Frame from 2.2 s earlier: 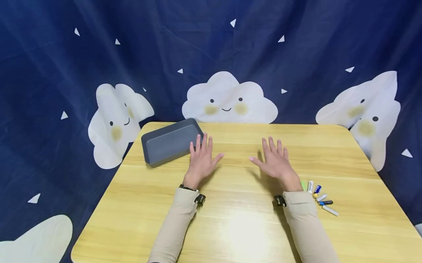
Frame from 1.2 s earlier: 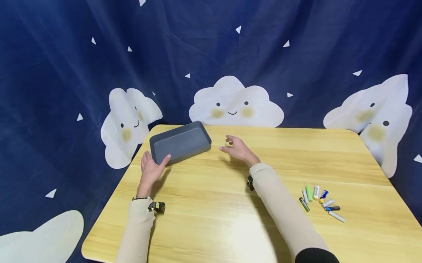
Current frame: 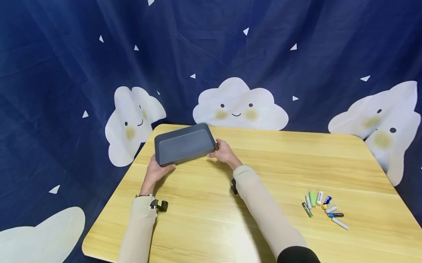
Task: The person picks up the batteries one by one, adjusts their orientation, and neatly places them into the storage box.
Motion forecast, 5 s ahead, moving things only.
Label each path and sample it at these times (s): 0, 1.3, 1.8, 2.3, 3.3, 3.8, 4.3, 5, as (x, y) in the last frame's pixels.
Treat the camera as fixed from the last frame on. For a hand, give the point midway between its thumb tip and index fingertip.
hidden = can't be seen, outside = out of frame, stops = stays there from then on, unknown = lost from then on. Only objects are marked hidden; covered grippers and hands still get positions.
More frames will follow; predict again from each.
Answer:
gray rectangular storage box: (185, 145) (200, 147) (207, 148) (213, 148) (231, 151) (237, 153) (242, 155) (243, 157)
left hand: (164, 159) (178, 157) (185, 157) (190, 157) (207, 158) (213, 159) (217, 161) (218, 163)
right hand: (210, 147) (220, 153) (227, 155) (235, 156) (255, 162) (261, 166) (267, 169) (266, 172)

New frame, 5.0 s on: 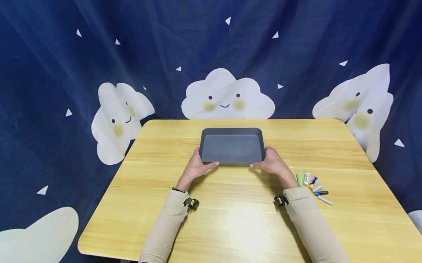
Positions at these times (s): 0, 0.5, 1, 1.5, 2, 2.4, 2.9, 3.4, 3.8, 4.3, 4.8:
right hand: (255, 160) (254, 159) (254, 159) (255, 161) (254, 164) (255, 164) (276, 149) (296, 159) (304, 173) (305, 180) (305, 181)

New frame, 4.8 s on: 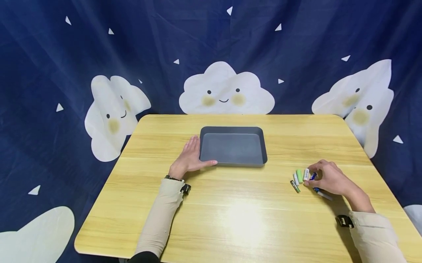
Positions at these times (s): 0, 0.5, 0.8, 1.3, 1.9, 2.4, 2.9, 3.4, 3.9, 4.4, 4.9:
white labeled battery: (307, 175) (305, 173) (305, 170) (298, 162) (284, 153) (265, 145) (243, 141) (226, 139) (215, 138) (211, 141) (208, 145)
right hand: (305, 178) (305, 176) (303, 173) (297, 164) (284, 154) (265, 147) (243, 143) (225, 141) (214, 139) (210, 142) (206, 145)

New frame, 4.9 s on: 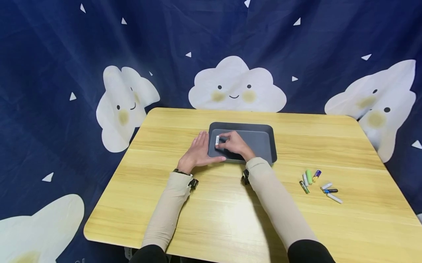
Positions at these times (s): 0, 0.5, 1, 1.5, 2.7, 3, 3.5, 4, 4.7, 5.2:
right hand: (215, 142) (213, 143) (212, 142) (211, 142) (232, 129) (244, 129) (278, 132) (308, 154) (315, 173) (315, 176)

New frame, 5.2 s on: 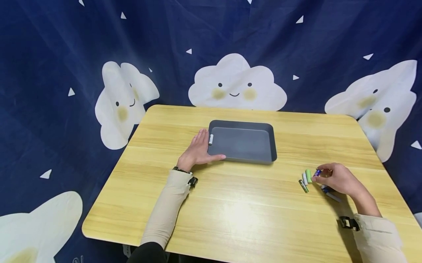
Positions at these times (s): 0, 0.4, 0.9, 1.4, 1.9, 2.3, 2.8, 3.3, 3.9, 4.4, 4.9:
blue and gold battery: (316, 175) (318, 175) (320, 176) (322, 169) (314, 158) (305, 151) (290, 144) (273, 138) (249, 136) (234, 135) (222, 136)
right hand: (315, 175) (316, 178) (318, 182) (321, 173) (314, 160) (306, 153) (290, 146) (272, 140) (248, 137) (233, 137) (221, 136)

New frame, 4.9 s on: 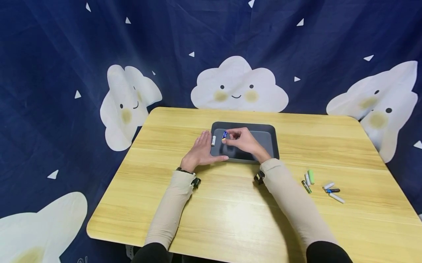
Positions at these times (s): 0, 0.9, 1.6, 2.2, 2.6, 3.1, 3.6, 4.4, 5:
blue and gold battery: (225, 137) (221, 141) (218, 142) stops
right hand: (223, 137) (219, 141) (217, 141) (216, 141) (220, 140) (236, 133) (260, 133) (304, 151) (311, 172)

